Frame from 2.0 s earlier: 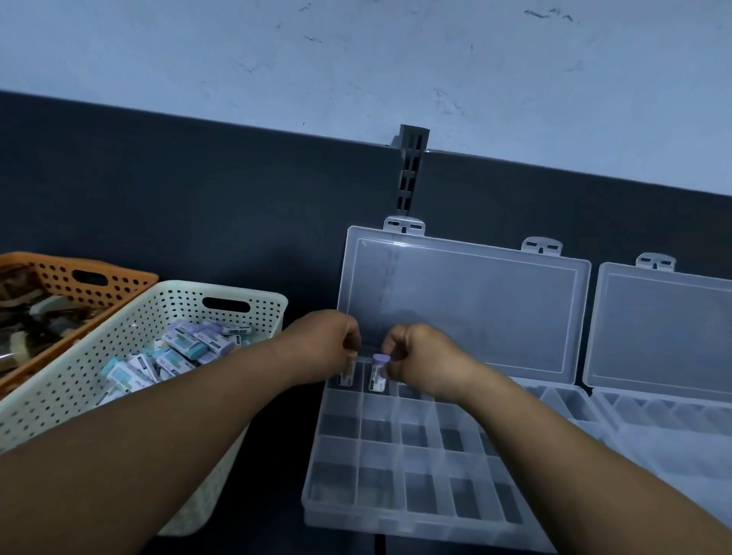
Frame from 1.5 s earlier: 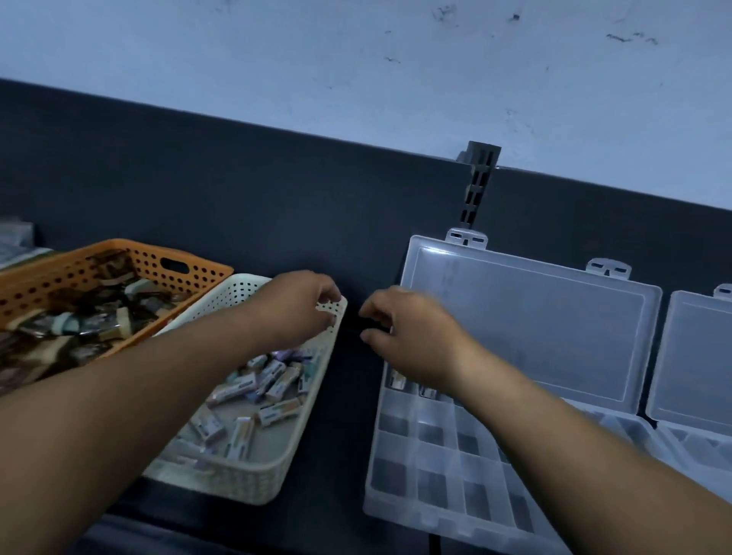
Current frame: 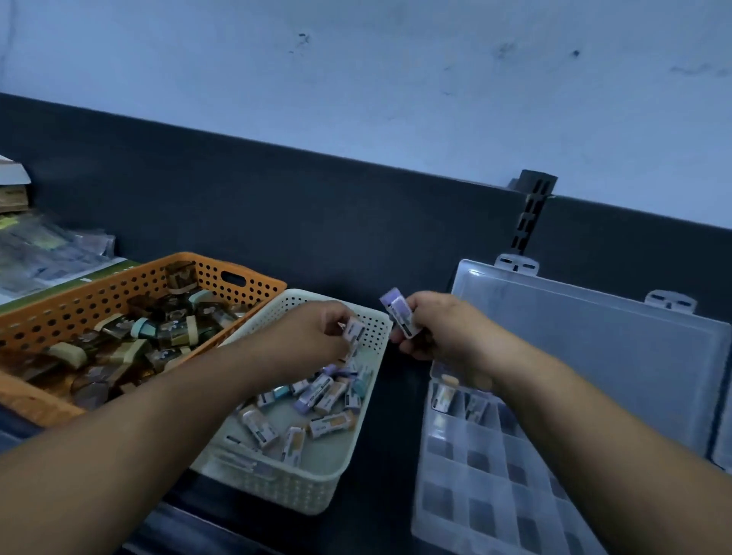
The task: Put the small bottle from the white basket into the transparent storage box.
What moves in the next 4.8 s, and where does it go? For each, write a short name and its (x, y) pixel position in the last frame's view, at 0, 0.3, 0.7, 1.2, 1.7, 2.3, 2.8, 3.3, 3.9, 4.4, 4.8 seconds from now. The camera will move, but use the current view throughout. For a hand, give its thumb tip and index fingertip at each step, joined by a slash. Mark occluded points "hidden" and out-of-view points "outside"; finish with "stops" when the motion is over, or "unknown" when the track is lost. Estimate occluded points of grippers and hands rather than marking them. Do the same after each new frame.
small orange-capped bottle: (352, 333) (444, 343) (552, 382) (517, 393) (516, 416) stops
small purple-capped bottle: (400, 312) (522, 325) (636, 391) (562, 408) (550, 427) (546, 428) hidden hidden hidden (549, 432) (549, 432)
small teal-capped bottle: hidden hidden hidden hidden hidden hidden hidden hidden hidden (367, 326) (580, 373)
small orange-capped bottle: hidden hidden hidden hidden hidden hidden hidden hidden hidden (417, 328) (628, 388)
left hand: (345, 345)/(362, 341) (443, 344)/(470, 320) (551, 372)/(558, 374) (526, 372)/(531, 375) (522, 395)/(529, 398) (528, 403)/(525, 396) (392, 337)/(394, 317) (285, 369)/(299, 354) (293, 367)/(302, 350) (373, 307)/(377, 301) (573, 352)/(580, 351)
right hand: (412, 321)/(392, 324) (511, 312)/(513, 328) (627, 390)/(623, 370) (556, 392)/(552, 396) (548, 410)/(552, 418) (548, 419)/(545, 407) (432, 359)/(423, 336) (325, 353)/(333, 340) (325, 369)/(328, 347) (424, 314)/(425, 309) (638, 379)/(637, 372)

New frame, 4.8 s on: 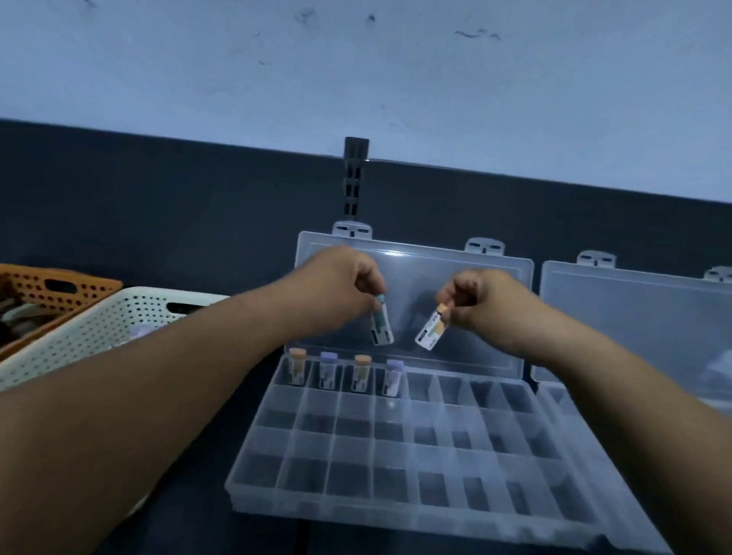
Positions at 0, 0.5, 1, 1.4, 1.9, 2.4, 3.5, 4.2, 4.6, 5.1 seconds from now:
small teal-capped bottle: (381, 320) (427, 354) (420, 378) stops
small orange-capped bottle: (432, 327) (461, 372) (452, 386) stops
small teal-capped bottle: hidden hidden hidden hidden hidden hidden (252, 304) (486, 340) (489, 362) (477, 386)
small purple-capped bottle: hidden hidden hidden hidden hidden hidden (310, 308) (533, 362) (527, 374) (514, 391)
left hand: (379, 303)/(382, 300) (427, 344)/(439, 339) (424, 367)/(432, 360) (417, 368)/(426, 353) (239, 326)/(243, 304) (90, 400)/(116, 377) (258, 284)/(266, 284) (490, 337)/(493, 324) (496, 348)/(503, 348) (486, 374)/(486, 367)
right hand: (444, 318)/(439, 311) (462, 355)/(457, 362) (452, 369)/(446, 370) (451, 367)/(443, 352) (289, 337)/(280, 304) (135, 380)/(148, 354) (320, 307)/(332, 329) (520, 342)/(539, 347) (519, 360)/(521, 359) (509, 376)/(506, 376)

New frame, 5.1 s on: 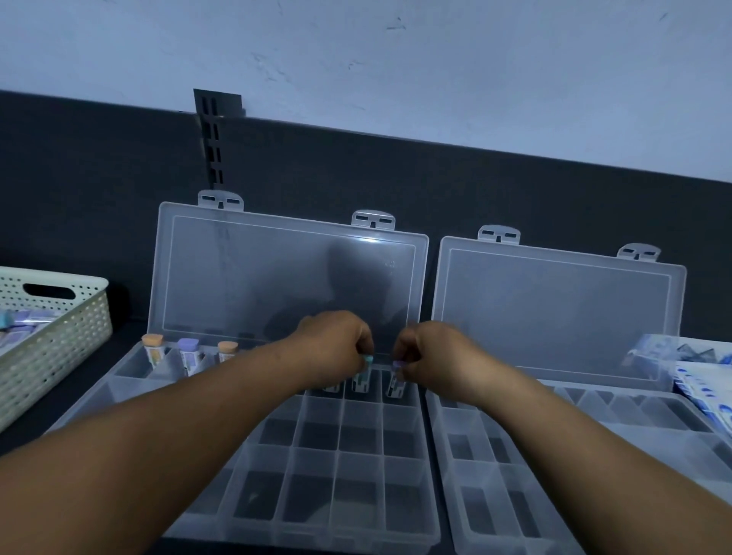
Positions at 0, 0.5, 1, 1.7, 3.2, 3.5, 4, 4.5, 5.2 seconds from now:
small teal-capped bottle: hidden hidden hidden hidden outside (82, 353) (117, 389) (122, 394) (117, 399)
small teal-capped bottle: hidden hidden hidden hidden (123, 321) (163, 365) (167, 393) stops
left hand: (367, 361)/(373, 353) (365, 368)/(374, 347) (187, 302)/(203, 256) outside outside (99, 344)/(92, 330) (123, 379)/(128, 366) (126, 389)/(142, 365) outside
right hand: (394, 364)/(394, 364) (392, 365)/(390, 342) (222, 326)/(224, 259) outside (103, 313)/(106, 307) (146, 345)/(142, 348) (145, 377)/(149, 378) (143, 382)/(146, 369) outside/(4, 305)

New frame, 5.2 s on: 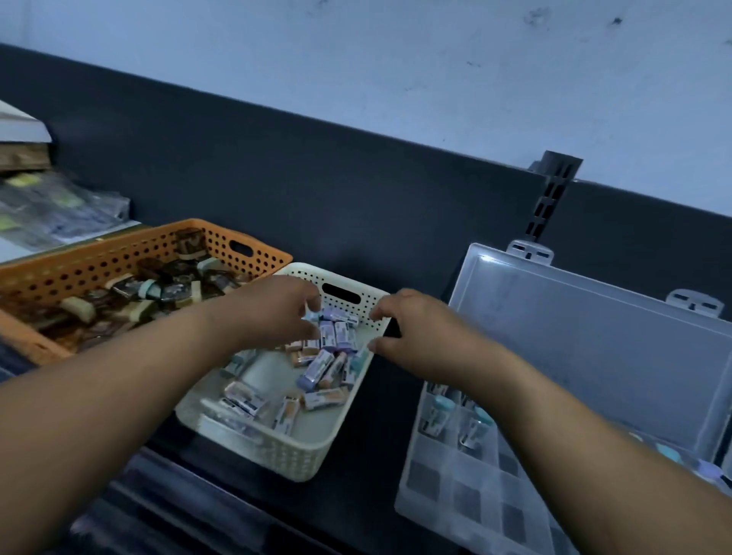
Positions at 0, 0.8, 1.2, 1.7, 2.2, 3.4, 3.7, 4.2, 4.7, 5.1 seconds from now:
small purple-capped bottle: hidden hidden (335, 290) (544, 382) (526, 425) (512, 447) stops
small orange-capped bottle: hidden hidden (365, 310) (593, 407) (568, 457) (558, 471) stops
left hand: (323, 332)/(324, 310) (301, 356)/(296, 355) (329, 281)/(334, 278) (552, 364)/(555, 360) (547, 415)/(547, 413) (518, 403)/(523, 385) (374, 320)/(379, 280) (296, 346)/(299, 327) (293, 333)/(292, 339) (305, 266)/(322, 281)
right hand: (366, 341)/(366, 314) (331, 349)/(324, 349) (373, 304)/(364, 300) (618, 400)/(611, 397) (574, 434)/(567, 438) (549, 410)/(551, 402) (440, 337)/(436, 273) (325, 350)/(321, 323) (325, 333)/(322, 333) (375, 280)/(371, 293)

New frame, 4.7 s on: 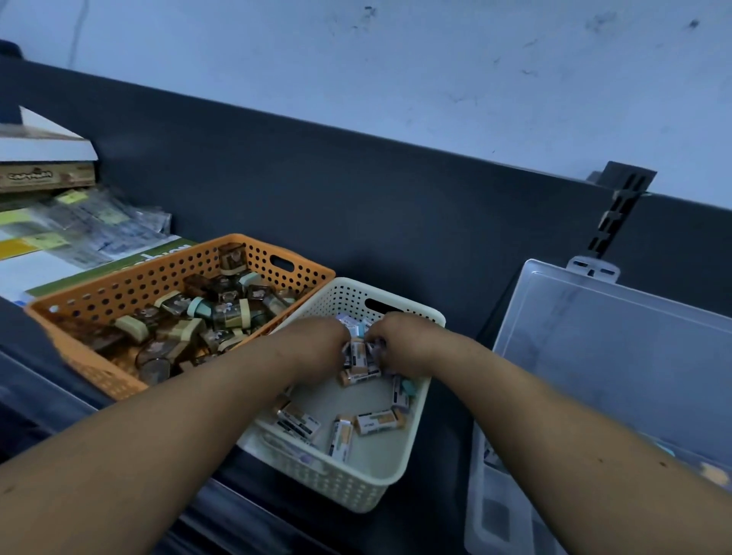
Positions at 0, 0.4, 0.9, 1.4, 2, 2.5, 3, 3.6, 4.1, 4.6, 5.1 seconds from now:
small orange-capped bottle: hidden (372, 319) (579, 355) outside (694, 500) (682, 520) (678, 523) stops
small purple-capped bottle: hidden (424, 320) (659, 376) outside outside (728, 543) outside hidden hidden hidden hidden
left hand: (342, 352)/(341, 359) (360, 287)/(377, 301) (596, 376)/(595, 337) outside (710, 484)/(717, 481) (700, 500)/(709, 502) (704, 517)/(704, 494) (492, 363)/(485, 299) (342, 397)/(344, 346) (354, 443)/(365, 409) (344, 441)/(349, 421)
right hand: (374, 352)/(368, 351) (431, 301)/(428, 314) (654, 384)/(647, 351) outside outside outside outside (562, 394)/(549, 320) (379, 372)/(371, 317) (352, 382)/(342, 357) (364, 331)/(358, 313)

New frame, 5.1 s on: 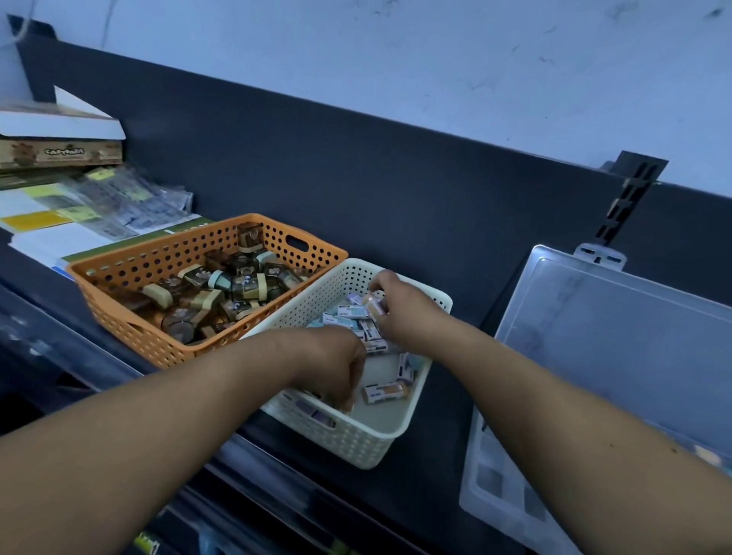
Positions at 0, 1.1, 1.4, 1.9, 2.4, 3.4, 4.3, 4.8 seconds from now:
small orange-capped bottle: (347, 402) (521, 342) (711, 415) outside outside outside hidden hidden
small orange-capped bottle: (375, 307) (592, 353) outside outside outside outside hidden hidden
left hand: (351, 406)/(356, 388) (533, 325)/(531, 329) (725, 397)/(713, 401) outside outside outside (362, 324)/(368, 270) (321, 384)/(337, 371)
right hand: (373, 308)/(368, 290) (569, 331)/(577, 329) outside outside outside outside (418, 350)/(422, 287) (360, 350)/(358, 332)

